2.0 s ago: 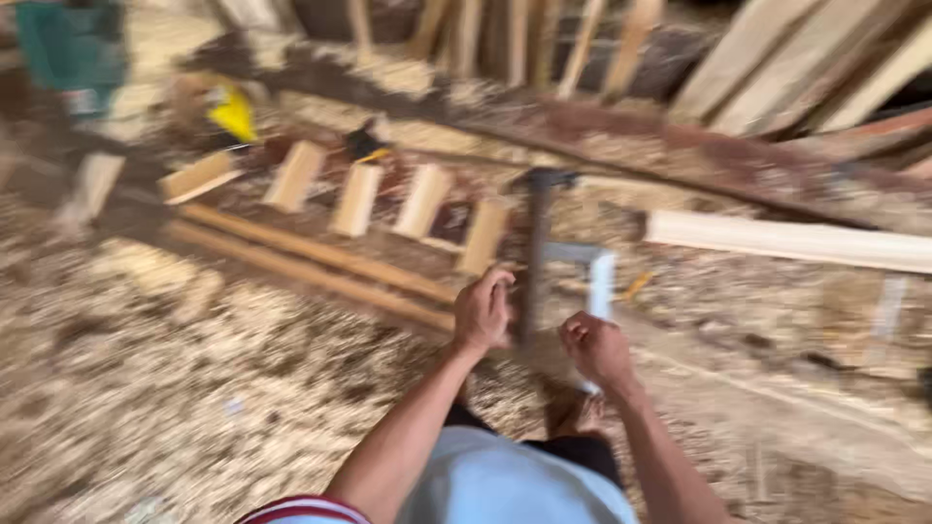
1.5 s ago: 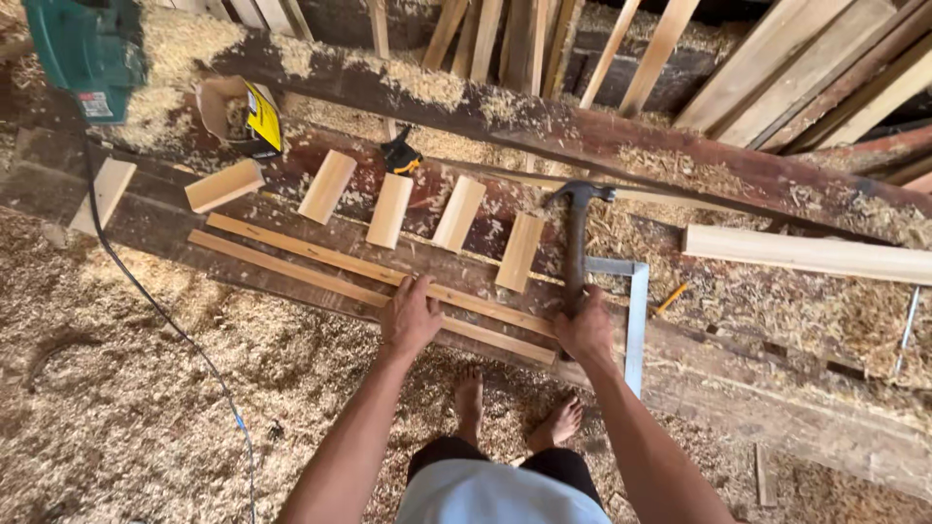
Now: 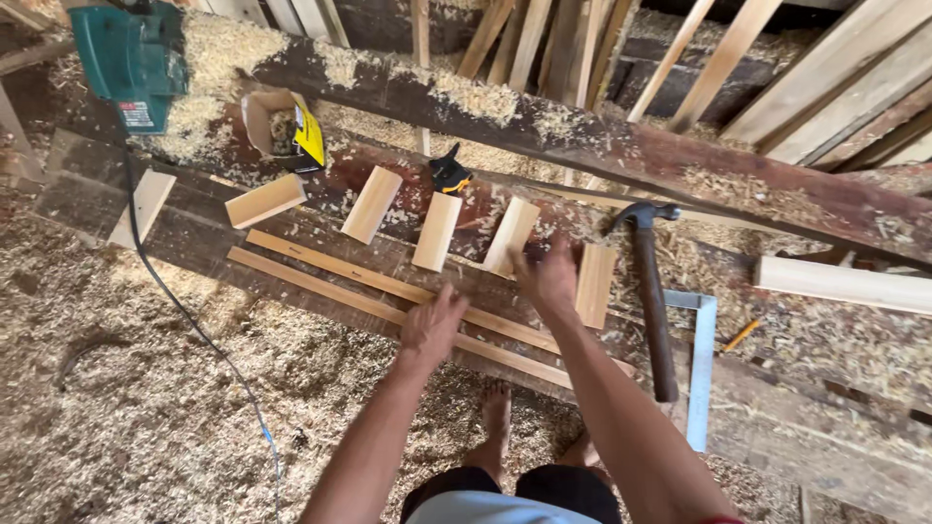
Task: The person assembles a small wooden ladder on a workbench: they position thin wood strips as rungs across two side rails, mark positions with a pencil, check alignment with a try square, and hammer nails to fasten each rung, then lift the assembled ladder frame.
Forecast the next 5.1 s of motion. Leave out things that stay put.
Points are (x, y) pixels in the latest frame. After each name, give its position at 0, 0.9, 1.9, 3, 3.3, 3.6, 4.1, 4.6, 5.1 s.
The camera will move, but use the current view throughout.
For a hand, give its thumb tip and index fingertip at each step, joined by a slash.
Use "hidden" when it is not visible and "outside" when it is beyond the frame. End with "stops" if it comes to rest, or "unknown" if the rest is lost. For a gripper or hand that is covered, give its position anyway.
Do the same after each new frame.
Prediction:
claw hammer with dark handle: (651, 294) (651, 294) (651, 294) (651, 294) (651, 294) (651, 294) (651, 294) (652, 297) (760, 330)
long wooden strip with nails: (408, 291) (527, 315) (887, 458) (872, 427) (862, 429) (853, 425) (799, 415) (552, 323) (607, 316)
short pale wooden slat: (511, 236) (861, 368) outside outside outside outside (904, 460) (672, 327) (727, 331)
left hand: (444, 320)/(459, 291) (625, 327)/(627, 309) outside outside/(924, 445) (922, 456)/(908, 441) (916, 454)/(903, 439) (871, 432)/(871, 408) (640, 314)/(624, 304) (679, 312)/(673, 304)
right hand: (509, 249)/(556, 234) (778, 373)/(821, 338) outside outside/(918, 445) outside/(912, 436) outside/(897, 430) (878, 421)/(852, 390) (650, 332)/(670, 312) (712, 377)/(712, 363)

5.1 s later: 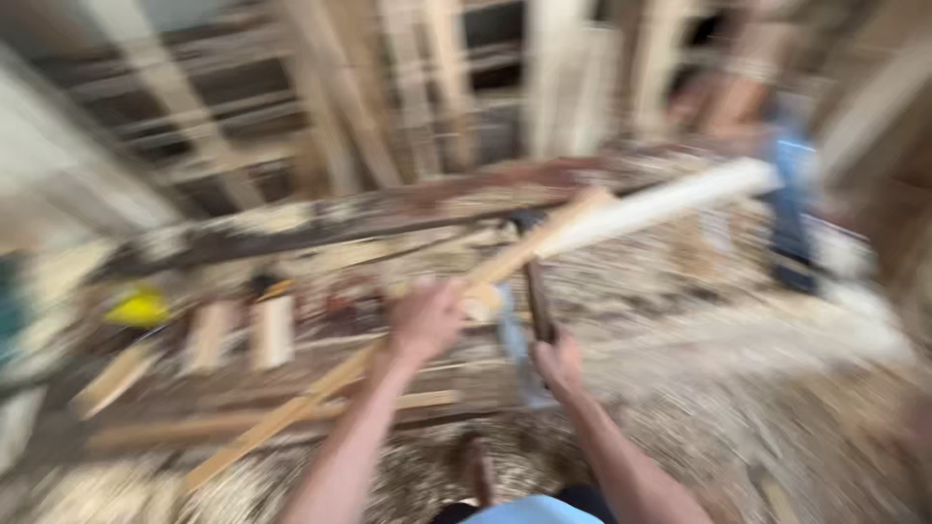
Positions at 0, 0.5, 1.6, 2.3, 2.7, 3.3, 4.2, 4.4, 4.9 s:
claw hammer with dark handle: (537, 291) (838, 318) (876, 314) (876, 314) (877, 296) outside outside outside (884, 393)
long wooden strip with nails: (408, 335) (637, 329) (655, 319) (657, 319) (661, 335) (659, 327) stops
short pale wooden slat: (481, 303) (698, 330) (737, 332) (740, 333) (750, 337) (752, 333) (766, 335) stops
left hand: (456, 306)/(457, 303) (685, 316)/(669, 315) (726, 313)/(715, 317) (735, 317)/(720, 312) (741, 329)/(737, 313) (749, 318)/(737, 323) (765, 319)/(750, 315) (749, 319)/(742, 323) (736, 320)/(741, 326)
right hand: (535, 344)/(538, 334) (796, 362)/(808, 354) (752, 313)/(734, 309) (757, 312)/(743, 309) (840, 338)/(875, 325) outside outside outside (881, 392)/(886, 353)

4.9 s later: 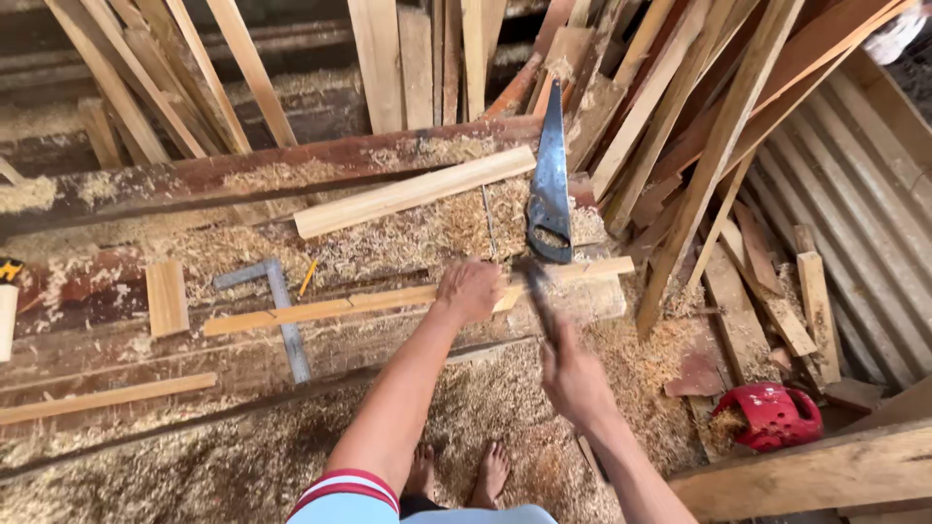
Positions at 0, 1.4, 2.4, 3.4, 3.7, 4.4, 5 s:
claw hammer with dark handle: (553, 338) (459, 283) (443, 306) stops
long wooden strip with nails: (422, 295) (277, 384) (62, 443) (328, 337) (344, 342) (360, 329) (355, 334)
short pale wooden slat: (507, 298) (369, 312) (169, 381) (434, 323) (437, 322) hidden hidden
short tan wooden slat: (166, 298) (166, 298) (174, 293) (532, 308) (509, 302) (504, 305) (500, 307)
left hand: (487, 288)/(489, 292) (339, 305)/(335, 312) (124, 375)/(128, 388) (422, 319)/(411, 316) (422, 318)/(420, 306) (493, 296)/(480, 291) (495, 299)/(480, 291)
right hand: (556, 337)/(564, 306) (463, 298)/(462, 267) (189, 320)/(227, 299) (513, 308)/(539, 301) (495, 320)/(516, 287) (483, 306)/(504, 299) (484, 303)/(500, 301)

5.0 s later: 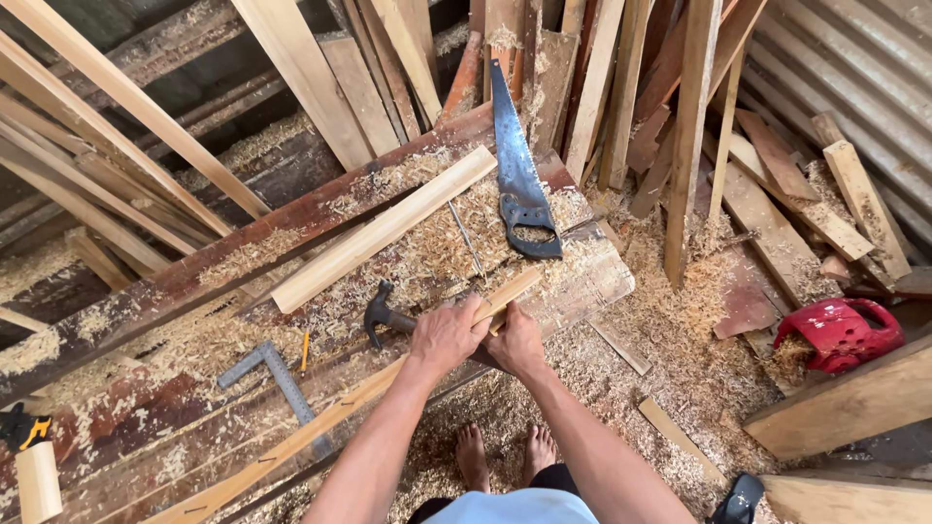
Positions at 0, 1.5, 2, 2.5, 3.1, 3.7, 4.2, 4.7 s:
claw hammer with dark handle: (440, 338) (582, 313) (595, 320) (595, 320) (595, 320) (601, 327) (538, 331) (536, 315)
long wooden strip with nails: (357, 396) (339, 405) (346, 409) (338, 393) (339, 392) (326, 400) (336, 391) (334, 394)
right hand: (481, 319)/(499, 311) (624, 343)/(628, 333) (482, 304)/(479, 296) (481, 300)/(478, 299) (482, 297)/(478, 295) (590, 337)/(600, 325) (532, 326)/(529, 265) (540, 317)/(536, 261)

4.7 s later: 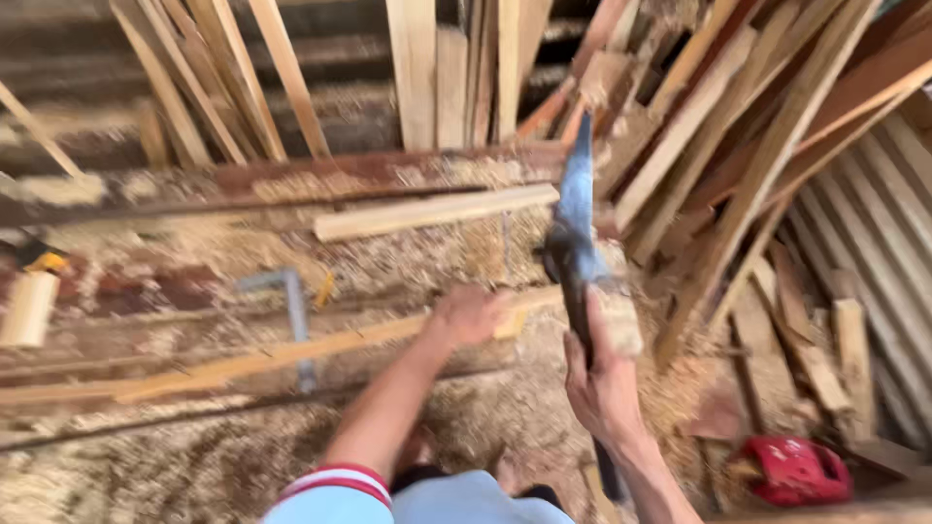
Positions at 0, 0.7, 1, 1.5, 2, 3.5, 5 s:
claw hammer with dark handle: (582, 335) (555, 352) (589, 336) (575, 349) (605, 342) (582, 362) (582, 362)
long wooden strip with nails: (342, 342) (340, 344) (334, 346) (334, 347) (348, 349) (350, 313) hidden
short tan wooden slat: (510, 322) (511, 325) (513, 324) (516, 323) (516, 330) (469, 292) hidden
short pale wooden slat: (29, 309) (29, 309) (29, 309) (29, 309) (29, 309) (29, 309) (48, 320)
left hand: (503, 310)/(500, 305) (511, 314)/(498, 300) (502, 317)/(489, 305) (505, 324)/(490, 307) (504, 326)/(492, 318) (348, 318)/(346, 318) outside
right hand: (573, 342)/(587, 292) (550, 357)/(556, 315) (577, 345)/(589, 305) (563, 351)/(574, 341) (596, 353)/(611, 344) (402, 315)/(397, 306) (95, 305)/(131, 311)

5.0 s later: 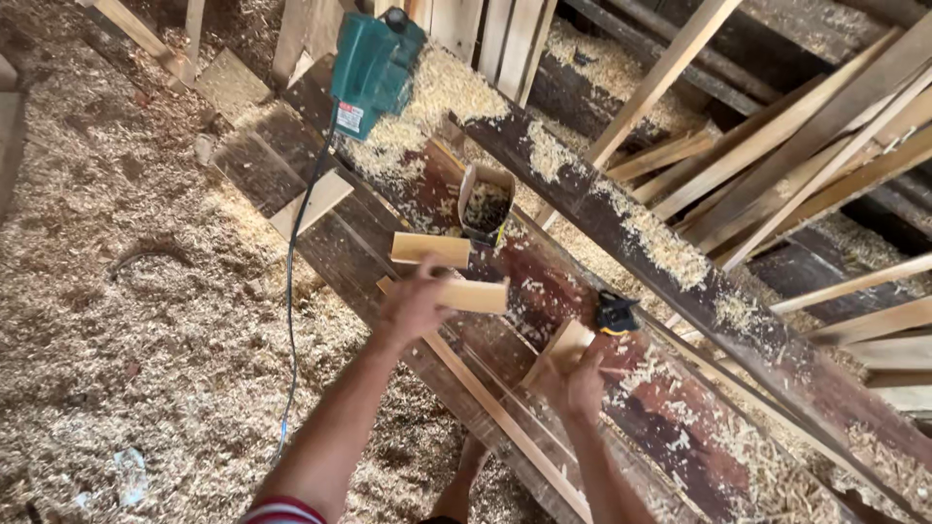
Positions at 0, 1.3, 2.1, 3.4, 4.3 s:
short pale wooden slat: (559, 357) outside outside outside outside
short wooden slat: (470, 295) (761, 520) outside stops
short wooden slat: (431, 250) (706, 485) (721, 510) stops
left hand: (453, 316)/(455, 274) (713, 511)/(680, 469) outside outside outside
right hand: (573, 343)/(573, 351) outside outside outside outside

